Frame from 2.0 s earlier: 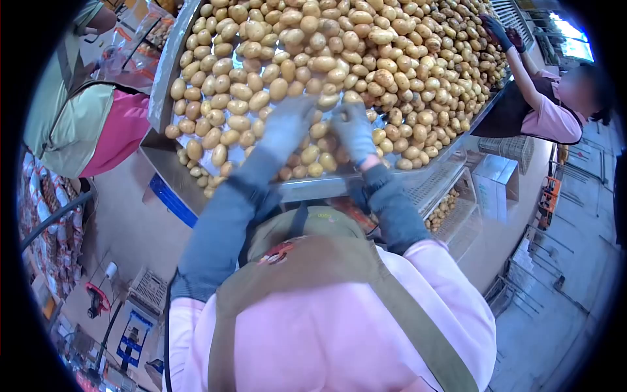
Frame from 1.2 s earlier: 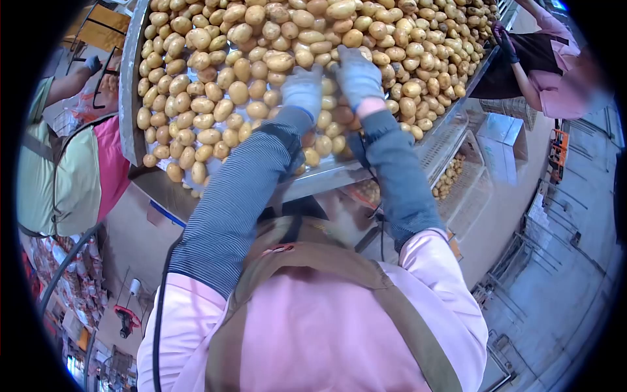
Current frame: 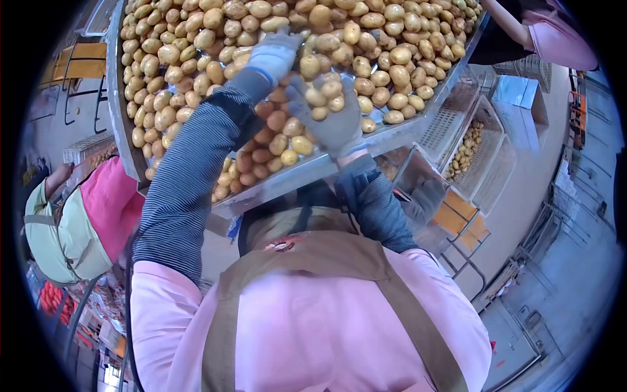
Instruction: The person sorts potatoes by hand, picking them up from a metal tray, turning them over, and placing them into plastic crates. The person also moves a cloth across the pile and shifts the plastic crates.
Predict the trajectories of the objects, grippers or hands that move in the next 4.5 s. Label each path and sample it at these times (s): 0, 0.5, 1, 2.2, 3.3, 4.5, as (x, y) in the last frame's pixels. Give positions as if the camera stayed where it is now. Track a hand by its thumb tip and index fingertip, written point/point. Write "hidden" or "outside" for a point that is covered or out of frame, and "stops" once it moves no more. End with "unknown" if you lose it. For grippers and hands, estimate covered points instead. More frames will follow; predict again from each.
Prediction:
handful of small potatoes: (325, 99) (331, 110) (345, 100) (355, 120) hidden (423, 188)
left hand: (291, 53)/(300, 37) (297, 47)/(292, 38) (290, 48)/(321, 38) (325, 65)/(333, 54) (341, 122)/(346, 98) (385, 129)/(389, 113)
right hand: (316, 98)/(316, 82) (333, 102)/(318, 83) (372, 86)/(344, 68) (373, 112)/(358, 102) (353, 128)/(351, 109) (429, 185)/(434, 172)

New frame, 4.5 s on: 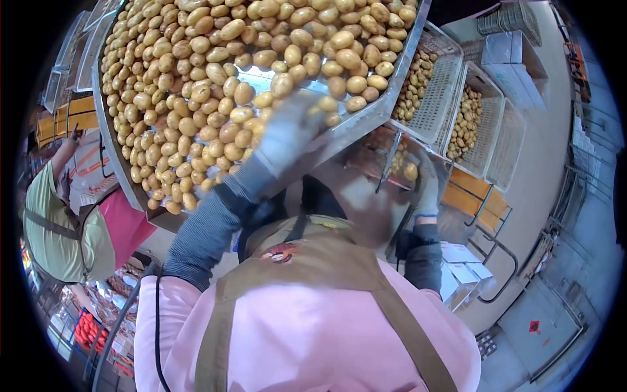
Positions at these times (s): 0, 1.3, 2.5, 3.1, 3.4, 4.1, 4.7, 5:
left hand: (326, 117)/(326, 100) (200, 173)/(195, 159) (179, 227)/(182, 212) (165, 211)/(162, 207) (178, 220)/(176, 210) (158, 211)/(152, 206) (173, 227)/(164, 214) (178, 216)/(168, 208)
right hand: (414, 167)/(418, 151) (381, 137)/(383, 138) (183, 203)/(186, 200) (218, 213)/(200, 202) (161, 190)/(149, 185) (139, 164)/(132, 153) (182, 192)/(166, 186) (158, 202)/(144, 195)

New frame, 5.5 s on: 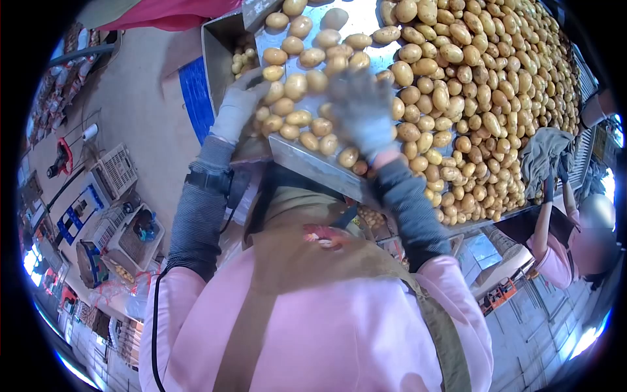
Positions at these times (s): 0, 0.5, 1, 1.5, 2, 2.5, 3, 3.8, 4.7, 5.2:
handful of large potatoes: hidden hidden (386, 168) (424, 187) (452, 202) (452, 195) (435, 245) (442, 263) (442, 275) (438, 291)
left hand: (268, 81)/(265, 71) (302, 105)/(295, 79) (360, 65)/(368, 39) (397, 66)/(400, 65) (453, 120)/(465, 116) (491, 172)/(502, 166) (455, 127)/(452, 119) (459, 183)/(469, 188) (455, 208)/(470, 209) (476, 213)/(485, 211)
right hand: (337, 110)/(338, 83) (354, 146)/(363, 118) (382, 161)/(383, 141) (392, 129)/(388, 119) (444, 197)/(463, 185) (453, 192)/(459, 180) (433, 243)/(443, 229) (450, 262)/(455, 249) (441, 280)/(446, 280) (440, 294)/(440, 297)

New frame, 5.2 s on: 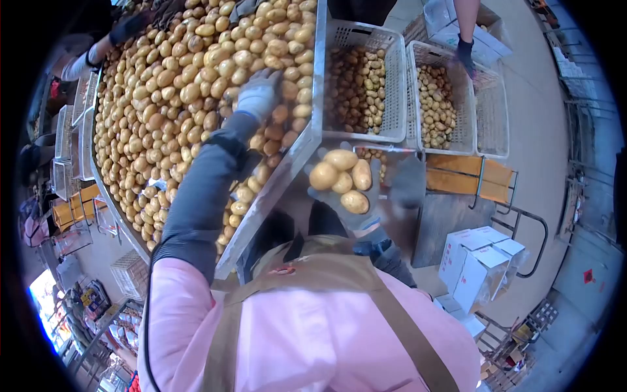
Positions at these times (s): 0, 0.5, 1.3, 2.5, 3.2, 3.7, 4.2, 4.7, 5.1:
handful of large potatoes: (343, 178) (385, 161) (398, 145) hidden hidden hidden hidden hidden hidden
left hand: (276, 89)/(278, 71) (262, 101)/(252, 73) (360, 100)/(361, 78) (186, 271)/(186, 262) (184, 280)/(182, 276) (177, 267)/(178, 264) (180, 269)/(180, 265) (175, 271)/(174, 269) (187, 264)/(181, 264)
right hand: (366, 164)/(363, 170) (397, 162)/(398, 160) (400, 165)/(398, 155) (236, 179)/(226, 161) (170, 220)/(158, 213) (167, 247)/(159, 245) (206, 260)/(190, 257) (203, 265)/(188, 259) (173, 236)/(160, 232)

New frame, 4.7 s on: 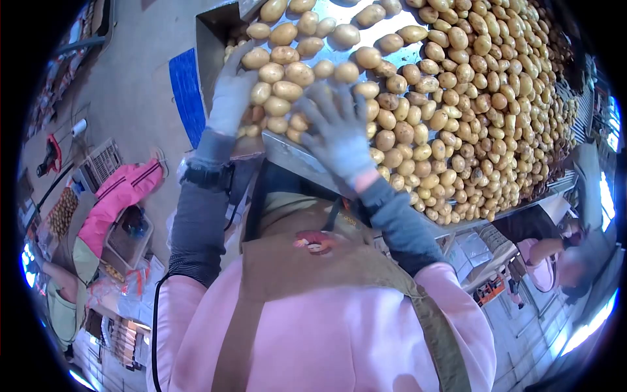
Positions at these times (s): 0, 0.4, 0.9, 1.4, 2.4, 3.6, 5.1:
left hand: (261, 60)/(251, 45) (267, 75)/(257, 53) (270, 74)/(251, 56) (290, 131)/(288, 112) (374, 50)/(377, 42) (424, 229)/(436, 217) (465, 164)/(473, 161)
right hand: (302, 136)/(305, 103) (350, 74)/(360, 46) (383, 48)/(401, 25) (368, 164)/(381, 137) (433, 152)/(436, 146) (407, 218)/(423, 202) (466, 243)/(470, 243)

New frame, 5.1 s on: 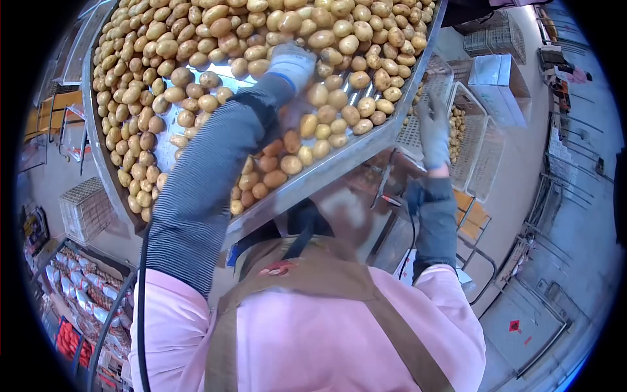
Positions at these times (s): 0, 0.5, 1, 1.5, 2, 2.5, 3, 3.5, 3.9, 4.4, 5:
handful of three potatoes: hidden hidden hidden hidden (348, 51) (355, 95) (363, 155) hidden hidden hidden hidden
oval tan potato: hidden hidden hidden hidden hidden (221, 154) (234, 154) (333, 185) (375, 178) hidden hidden
oval golden potato: hidden hidden hidden hidden hidden hidden hidden hidden hidden (254, 160) (244, 182)
left hand: (302, 71)/(308, 57) (318, 146)/(316, 125) (279, 83)/(291, 68) (230, 122)/(227, 111) (241, 143)/(243, 142) (211, 139)/(224, 131) (210, 138)/(237, 127) (322, 179)/(325, 157) (260, 139)/(270, 114) (233, 155)/(257, 134) (232, 168)/(251, 171)
right hand: (419, 102)/(431, 92) (317, 147)/(316, 129) (419, 94)/(420, 82) (254, 127)/(247, 109) (334, 58)/(341, 43) (285, 67)/(281, 51) (362, 138)/(355, 122) (348, 186)/(341, 168) (375, 173)/(365, 162) (296, 130)/(293, 118) (340, 136)/(280, 153)

